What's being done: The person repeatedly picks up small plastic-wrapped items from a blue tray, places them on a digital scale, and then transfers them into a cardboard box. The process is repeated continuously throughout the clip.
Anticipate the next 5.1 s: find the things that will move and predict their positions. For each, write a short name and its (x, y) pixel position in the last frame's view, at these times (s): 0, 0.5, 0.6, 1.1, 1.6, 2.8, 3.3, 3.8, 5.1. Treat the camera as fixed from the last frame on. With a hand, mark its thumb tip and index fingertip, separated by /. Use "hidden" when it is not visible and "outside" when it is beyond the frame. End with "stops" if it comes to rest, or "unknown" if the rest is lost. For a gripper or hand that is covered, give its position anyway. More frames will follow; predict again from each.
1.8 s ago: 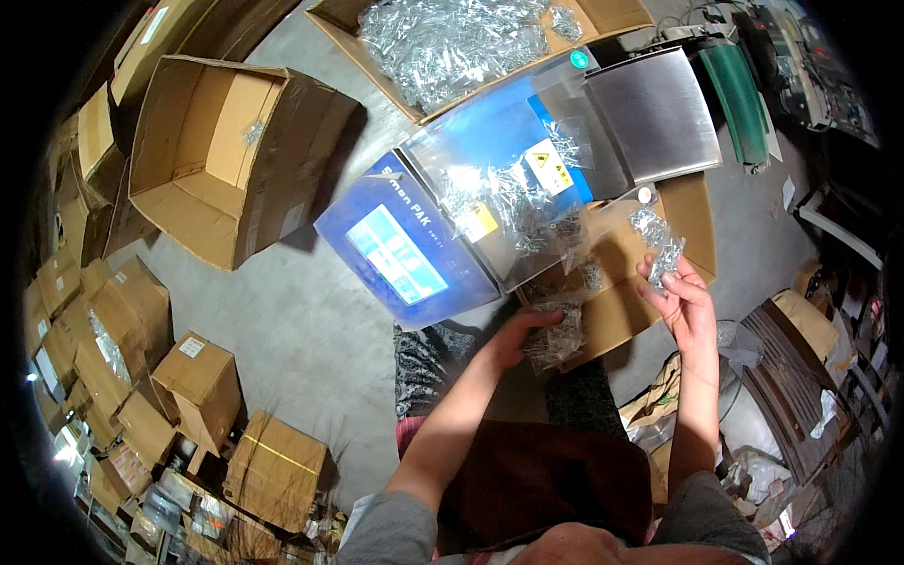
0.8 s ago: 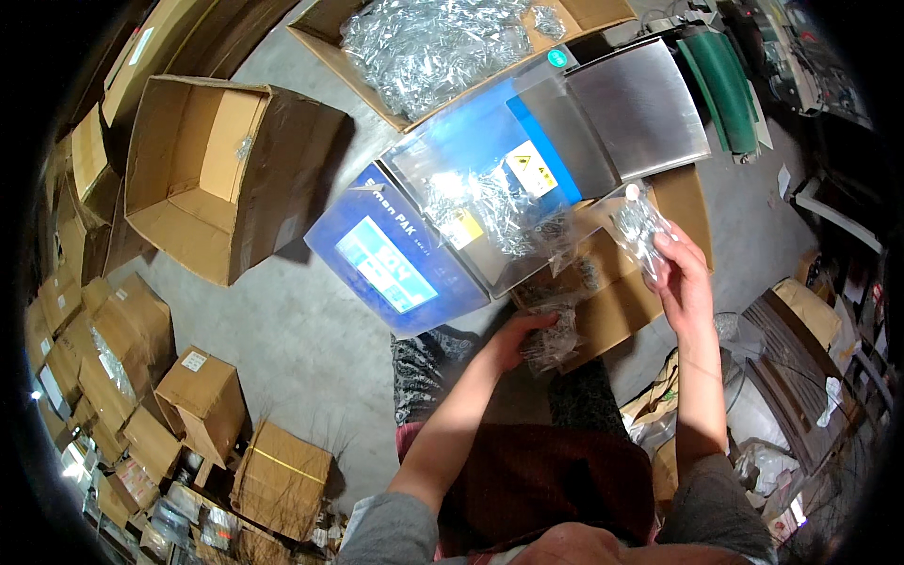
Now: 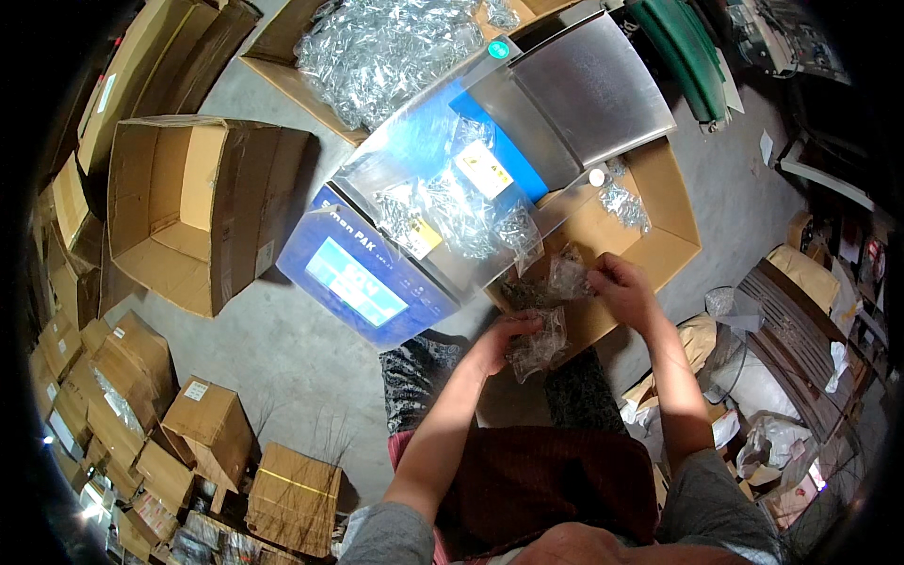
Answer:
bunch of bagged screws: (538, 343) (535, 339) (537, 339) (555, 356) (549, 382) (567, 373) (559, 374) (540, 340) (524, 334)
small clear bag of screws: (568, 273) (619, 223) (619, 217) hidden hidden hidden hidden hidden hidden
small clear bag of screws: hidden hidden hidden hidden hidden (606, 306) (543, 150) (483, 175) hidden
small clear bag of screws: hidden hidden hidden hidden hidden hidden (581, 252) (574, 262) (571, 161)
left hand: (539, 331)/(551, 321) (540, 327)/(546, 324) (539, 326)/(548, 323) (548, 347)/(555, 343) (549, 369)/(556, 369) (579, 361)/(589, 355) (570, 358)/(577, 346) (533, 339)/(540, 315) (529, 335)/(529, 317)
right hand: (591, 276)/(592, 278) (656, 221)/(648, 223) (655, 212)/(646, 213) (486, 103)/(471, 82) (393, 101)/(376, 99) (609, 292)/(606, 284) (616, 217)/(600, 200) (538, 261)/(543, 250) (613, 239)/(598, 221)

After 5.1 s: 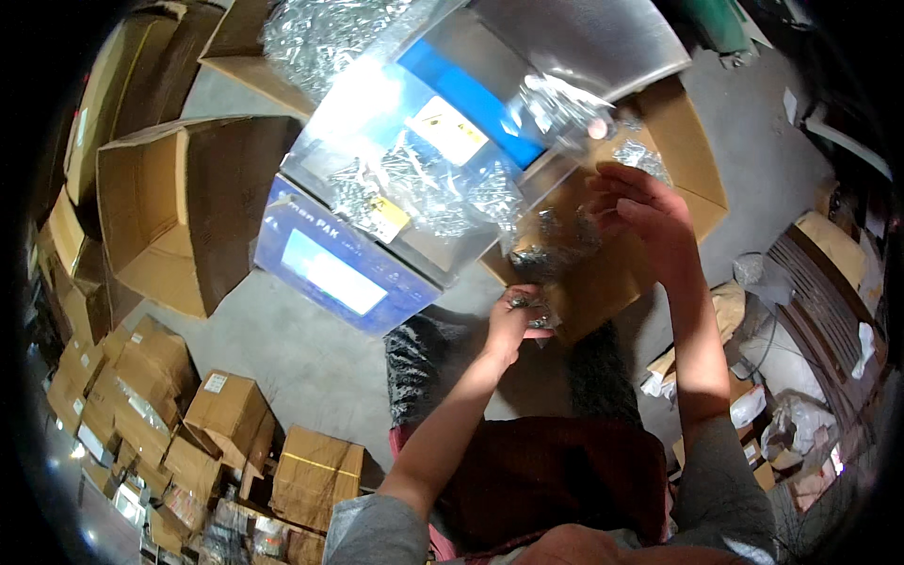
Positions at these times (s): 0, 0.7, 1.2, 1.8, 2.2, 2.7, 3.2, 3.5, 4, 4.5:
bunch of bagged screws: (533, 311) (535, 311) (540, 313) (519, 341) (497, 349) (493, 318) (538, 335) (567, 290) hidden hidden
small clear bag of screws: (562, 107) (484, 72) (484, 72) hidden hidden hidden hidden hidden hidden hidden
small clear bag of screws: hidden hidden hidden hidden hidden (580, 180) (486, 67) (486, 67) (486, 67) hidden
left hand: (538, 312)/(538, 292) (536, 313)/(536, 292) (543, 312)/(536, 294) (522, 335)/(521, 319) (487, 345)/(485, 327) (481, 310)/(494, 291) (526, 337)/(532, 312) (482, 374)/(479, 355) (428, 418)/(397, 391) (429, 417)/(421, 401)
right hand: (626, 203)/(607, 181) (553, 228)/(561, 218) (531, 228)/(545, 212) (557, 277)/(559, 255) (506, 304)/(512, 259) (601, 219)/(601, 181) (538, 310)/(528, 304) (552, 259)/(547, 255) (539, 167)/(559, 155) (545, 196)/(546, 204)

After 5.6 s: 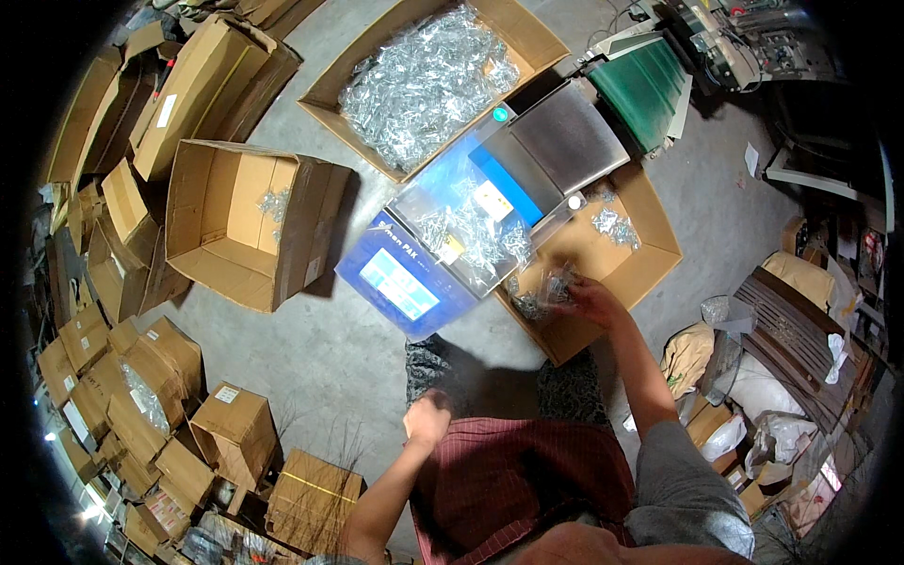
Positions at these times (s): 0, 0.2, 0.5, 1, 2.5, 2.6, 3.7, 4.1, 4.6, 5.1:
small clear bag of screws: (558, 287) (562, 275) (560, 210) (473, 180) hidden hidden hidden hidden hidden hidden
bunch of bagged screws: (530, 304) (530, 304) (530, 304) (530, 304) (546, 334) (549, 332) (550, 345) (550, 343) (549, 340) (541, 341)
small clear bag of screws: hidden hidden hidden hidden (587, 305) (591, 301) (585, 259) (579, 226) hidden hidden
left hand: (439, 405)/(438, 397) (439, 405)/(439, 398) (438, 407)/(437, 398) (444, 414)/(435, 398) (538, 312)/(559, 307) (532, 311)/(552, 305) (542, 328)/(561, 327) (541, 338)/(555, 328) (545, 319)/(562, 317) (529, 319)/(543, 315)
right hand: (567, 287)/(555, 277) (582, 271)/(568, 261) (585, 234)/(570, 221) (558, 279)/(572, 261) (590, 309)/(587, 297) (591, 296)/(588, 287) (605, 253)/(592, 243) (595, 222)/(588, 226) (572, 325)/(562, 304) (605, 278)/(596, 260)

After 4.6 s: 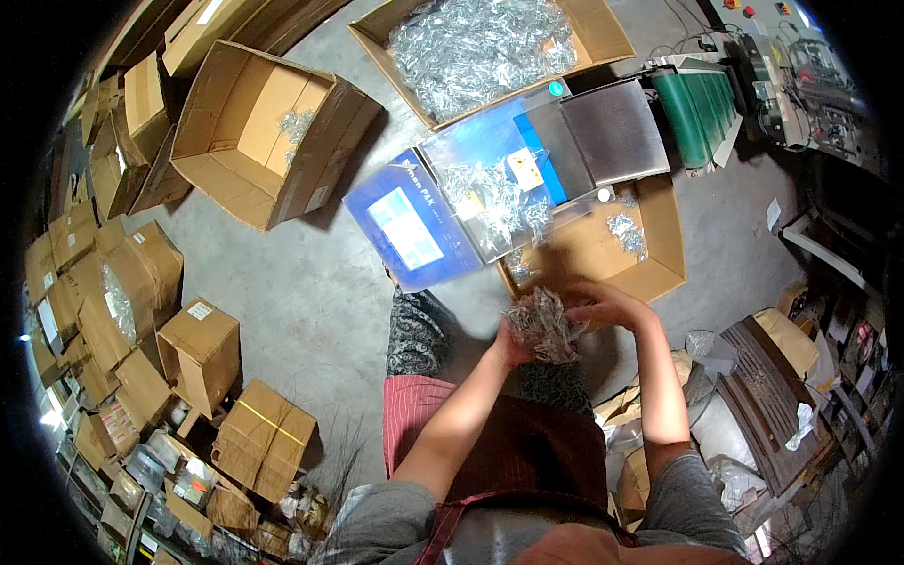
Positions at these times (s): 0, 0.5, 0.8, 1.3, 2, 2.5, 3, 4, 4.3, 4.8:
bunch of bagged screws: (542, 325) (534, 324) (533, 324) (529, 324) (517, 318) (499, 328) (495, 339) (512, 340) (511, 343) (500, 345)
small clear bag of screws: hidden (605, 272) (610, 241) (607, 202) (536, 153) (536, 153) hidden hidden hidden hidden
small clear bag of screws: hidden hidden hidden hidden hidden (594, 334) (615, 218) (515, 173) hidden hidden
small clear bag of screws: hidden hidden hidden hidden hidden hidden hidden hidden (558, 328) (619, 235)
left hand: (548, 302)/(564, 305) (532, 298)/(547, 297) (529, 299)/(544, 304) (510, 298)/(538, 301) (505, 304)/(521, 293) (487, 302)/(511, 300) (493, 313)/(517, 316) (519, 308)/(535, 308) (523, 314)/(544, 314) (510, 324)/(527, 318)
right hand: (573, 315)/(567, 292) (616, 278)/(612, 259) (614, 239)/(618, 222) (619, 208)/(620, 182) (537, 366)/(532, 333) (597, 329)/(595, 312) (632, 215)/(623, 197) (580, 266)/(573, 260) (554, 339)/(544, 315) (611, 265)/(604, 251)

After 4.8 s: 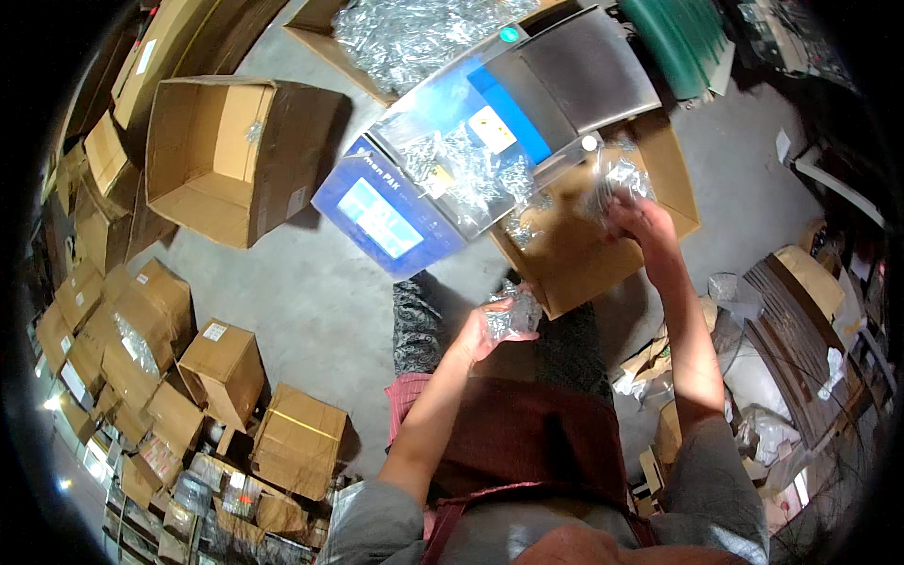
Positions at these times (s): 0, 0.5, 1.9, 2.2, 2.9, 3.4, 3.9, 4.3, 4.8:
bunch of bagged screws: (511, 315) (520, 318) (516, 320) (515, 324) (504, 323) (500, 325) (508, 311) (524, 289) (536, 312)
small clear bag of screws: hidden (547, 301) (526, 109) (526, 109) (526, 109) hidden hidden hidden hidden
small clear bag of screws: hidden hidden hidden (543, 316) (593, 218) (598, 160) (529, 111) (529, 111) hidden
left hand: (509, 298)/(529, 289) (516, 305)/(533, 307) (514, 314)/(526, 312) (517, 315)/(533, 314) (512, 303)/(520, 310) (510, 305)/(517, 313) (515, 293)/(521, 295) (523, 273)/(530, 276) (538, 301)/(544, 303)
right hand: (611, 223)/(602, 206) (553, 304)/(552, 294) (590, 220)/(584, 200) (547, 310)/(543, 295) (609, 226)/(609, 223) (628, 176)/(620, 173) (557, 216)/(549, 206) (589, 213)/(584, 202) (542, 316)/(538, 282)

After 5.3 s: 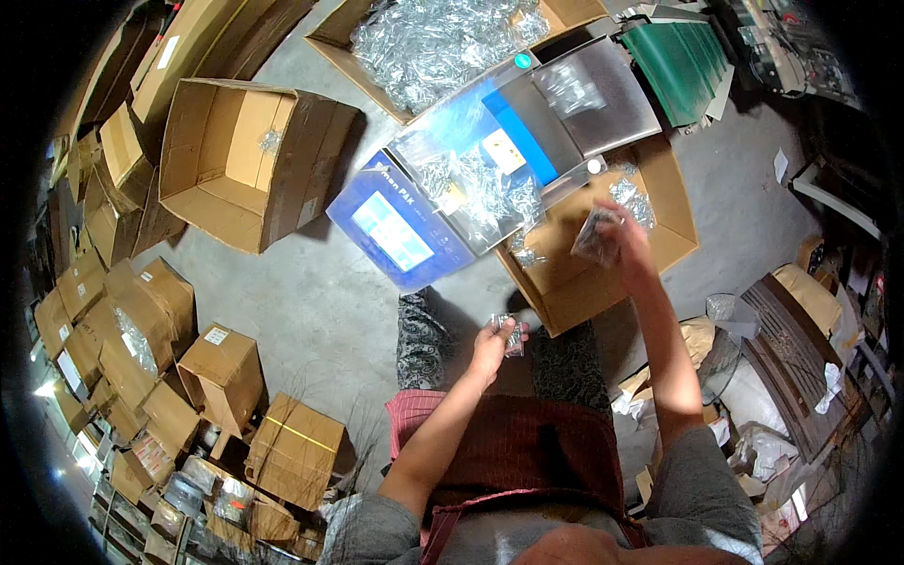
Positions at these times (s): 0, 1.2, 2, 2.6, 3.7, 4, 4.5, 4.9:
bunch of bagged screws: (508, 335) (510, 339) (526, 322) (576, 270) (522, 143) (522, 143) (522, 143) hidden
small clear bag of screws: (597, 236) (602, 223) (532, 147) (532, 147) hidden hidden hidden hidden
small clear bag of screws: hidden hidden hidden hidden (561, 227) (561, 225) (529, 223) hidden
left hand: (510, 320)/(518, 321) (512, 333)/(511, 326) (514, 324)/(515, 312) (505, 326)/(510, 319) (513, 316)/(514, 308) (528, 303)/(530, 295) (527, 294)/(532, 288) (519, 296)/(522, 287)
right hand: (603, 229)/(597, 205) (609, 204)/(591, 203) (523, 330)/(524, 307) (573, 273)/(575, 258) (569, 231)/(576, 217) (555, 230)/(562, 224) (548, 254)/(551, 244) (550, 234)/(557, 224)

